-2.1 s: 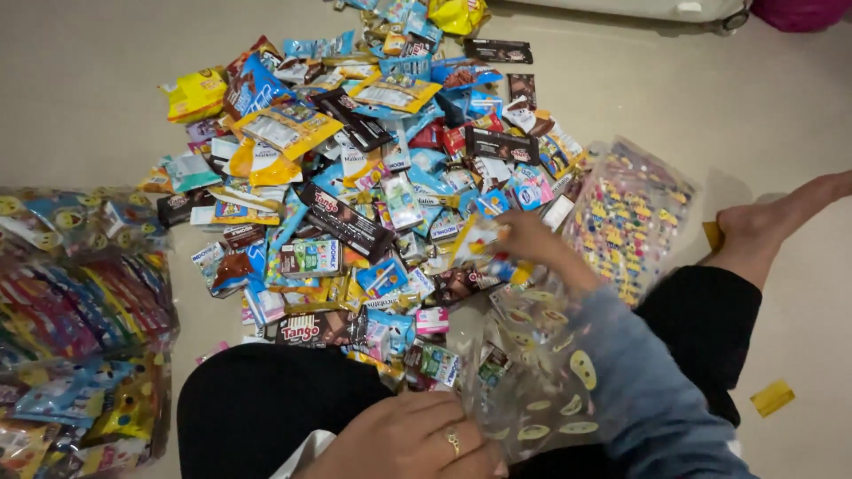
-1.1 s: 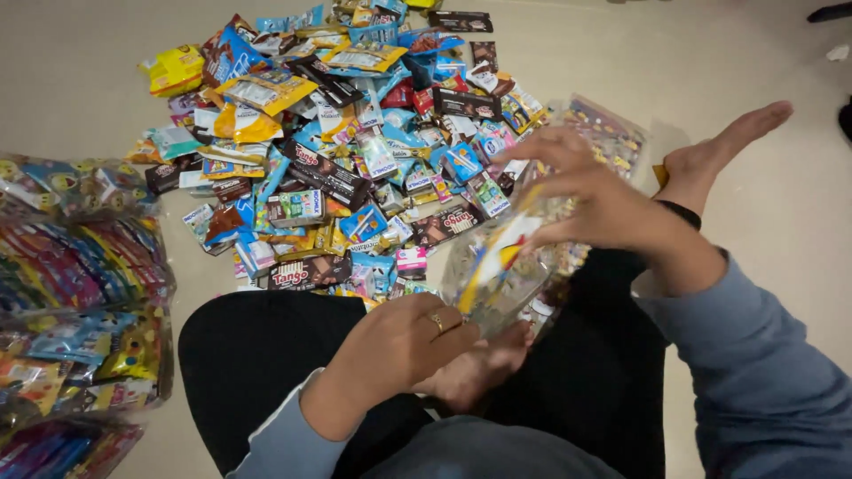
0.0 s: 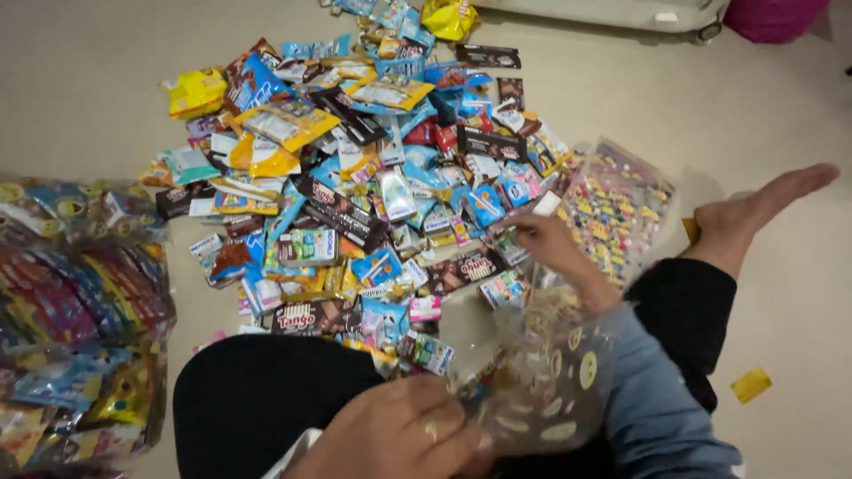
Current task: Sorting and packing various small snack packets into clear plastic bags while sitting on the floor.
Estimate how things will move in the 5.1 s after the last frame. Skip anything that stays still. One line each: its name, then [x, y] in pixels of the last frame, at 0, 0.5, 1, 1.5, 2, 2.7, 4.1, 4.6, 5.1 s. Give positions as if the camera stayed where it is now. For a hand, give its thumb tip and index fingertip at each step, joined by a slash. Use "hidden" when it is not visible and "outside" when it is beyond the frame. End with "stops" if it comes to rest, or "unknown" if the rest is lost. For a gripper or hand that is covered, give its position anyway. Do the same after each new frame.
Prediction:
clear plastic bag with emoji print: [546, 373] [526, 360] [520, 359] [536, 392] [521, 368] [513, 341] [491, 346] stops
small yellow and white cartoon snack packet: hidden hidden hidden hidden [481, 382] [488, 360] hidden hidden hidden
thin pink and white stick packet: hidden hidden [470, 224] [596, 361] hidden hidden hidden hidden hidden
left hand: [480, 441]/[474, 427] [433, 414]/[436, 415] [445, 426]/[453, 421] [465, 471]/[483, 456] [380, 268]/[376, 262] [383, 303]/[343, 300] [301, 271]/[293, 263] [343, 308]/[346, 284] [365, 305]/[375, 289]
right hand: [518, 236]/[502, 223] [460, 240]/[455, 231] [471, 221]/[472, 226] [619, 370]/[633, 331] outside/[559, 381] [561, 399]/[557, 383] [579, 382]/[582, 370] [574, 385]/[583, 377] [578, 392]/[585, 382]

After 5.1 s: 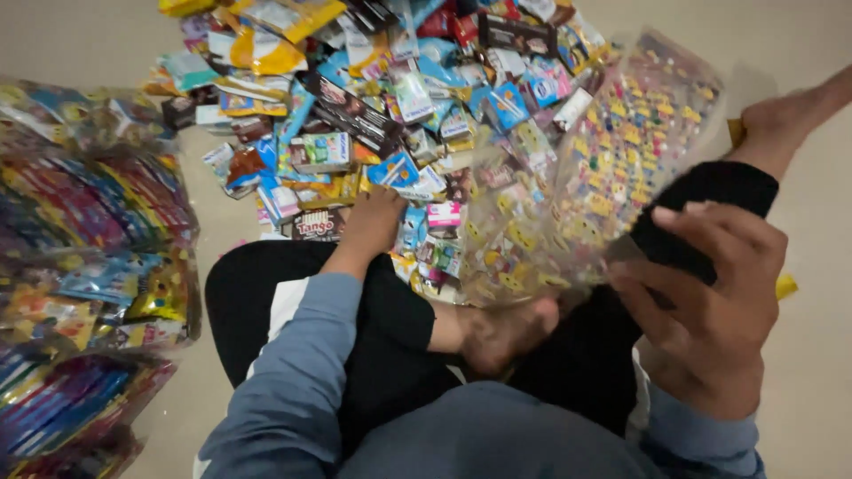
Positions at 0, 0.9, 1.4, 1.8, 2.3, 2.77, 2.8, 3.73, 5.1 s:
clear plastic bag with emoji print: [526, 233] [543, 234] [562, 260] [572, 250] [581, 243] [568, 240] [568, 240] [552, 250] [579, 253]
light blue snack packet: [411, 224] [523, 70] [751, 221] [702, 265] [649, 274] hidden hidden hidden [502, 274]
left hand: [392, 222]/[401, 206] [386, 112]/[371, 97] [519, 207]/[518, 176] [522, 273]/[546, 223] [577, 307]/[587, 229] [528, 286]/[537, 271] [525, 291]/[538, 273] [542, 327]/[553, 293] [480, 296]/[490, 246]
right hand: [618, 278]/[628, 265] [611, 312]/[623, 286] [621, 307]/[638, 291] [620, 304]/[656, 283] [634, 296]/[660, 289] [636, 280]/[658, 273] [636, 279]/[658, 272] [649, 283]/[673, 282] [687, 306]/[705, 297]

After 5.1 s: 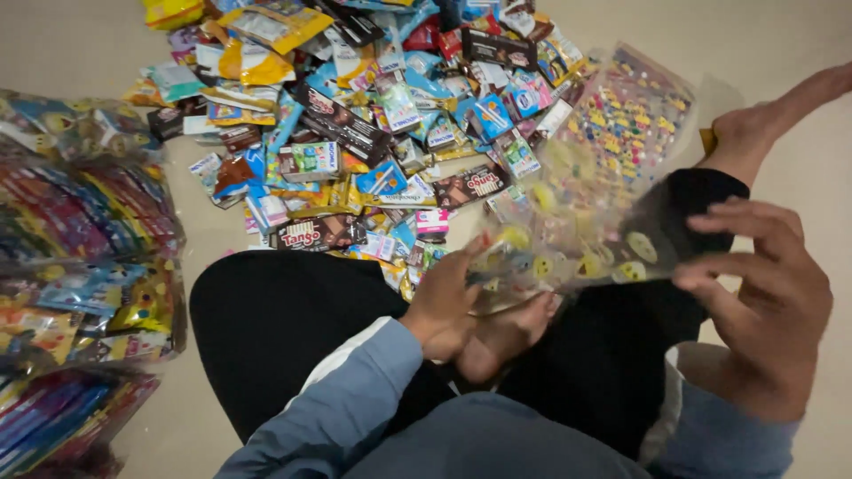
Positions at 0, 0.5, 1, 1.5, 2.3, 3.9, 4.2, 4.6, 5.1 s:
clear plastic bag with emoji print: [566, 239] [524, 199] [512, 218] [526, 276] [507, 258] [554, 248] [560, 232] [555, 235] [577, 273]
light blue snack packet: [495, 259] [485, 243] hidden hidden hidden hidden [533, 245] [539, 248] [529, 263]
yellow and white Malkist cracker packet: [351, 61] [351, 61] [351, 61] [329, 64] [456, 104] hidden hidden hidden hidden
left hand: [473, 290]/[480, 240] [406, 190]/[369, 143] [332, 115]/[293, 72] [351, 76]/[329, 79] [442, 148]/[434, 105] [532, 295]/[543, 209] [535, 277]/[534, 269] [525, 259]/[527, 249] [539, 315]/[526, 307]
right hand: [670, 281]/[686, 270] [609, 183]/[627, 177] [601, 254]/[613, 238] [660, 289]/[664, 252] [556, 310]/[553, 300] [647, 289]/[632, 261] [641, 269]/[640, 247] [643, 227]/[644, 202] [640, 280]/[647, 260]

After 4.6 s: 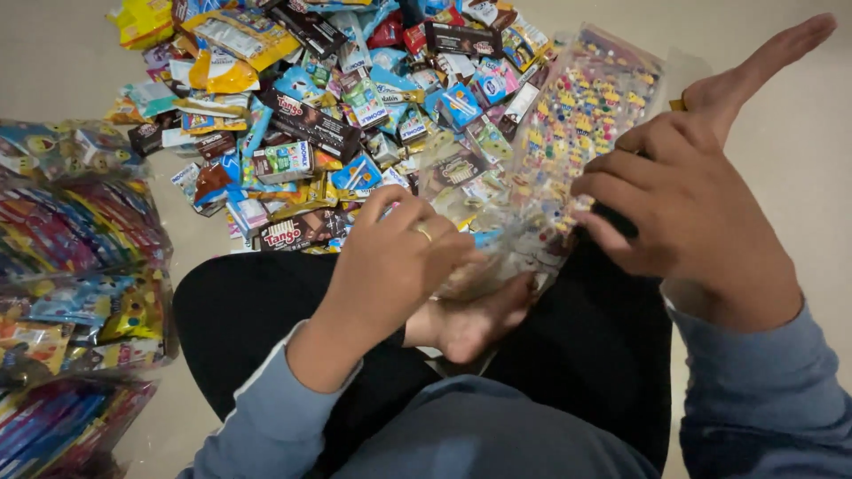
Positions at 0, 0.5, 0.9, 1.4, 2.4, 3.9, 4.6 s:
clear plastic bag with emoji print: [499, 226] [521, 262] [518, 260] [513, 257] [502, 266] [497, 253] [496, 259]
light blue snack packet: [485, 241] [474, 256] [475, 253] [471, 255] hidden hidden [473, 244]
yellow snack packet with orange stripe: hidden hidden hidden hidden hidden [275, 214] [477, 189]
left hand: [468, 253]/[466, 243] [478, 308]/[463, 301] [490, 313]/[459, 310] [265, 238]/[252, 205] [244, 209]/[247, 216] [245, 213]/[244, 216] [440, 241]/[419, 185]
right hand: [591, 212]/[586, 186] [593, 265]/[595, 244] [602, 274]/[606, 260] [611, 275]/[609, 268] [607, 307]/[607, 297] [608, 295]/[604, 284] [552, 328]/[529, 281]

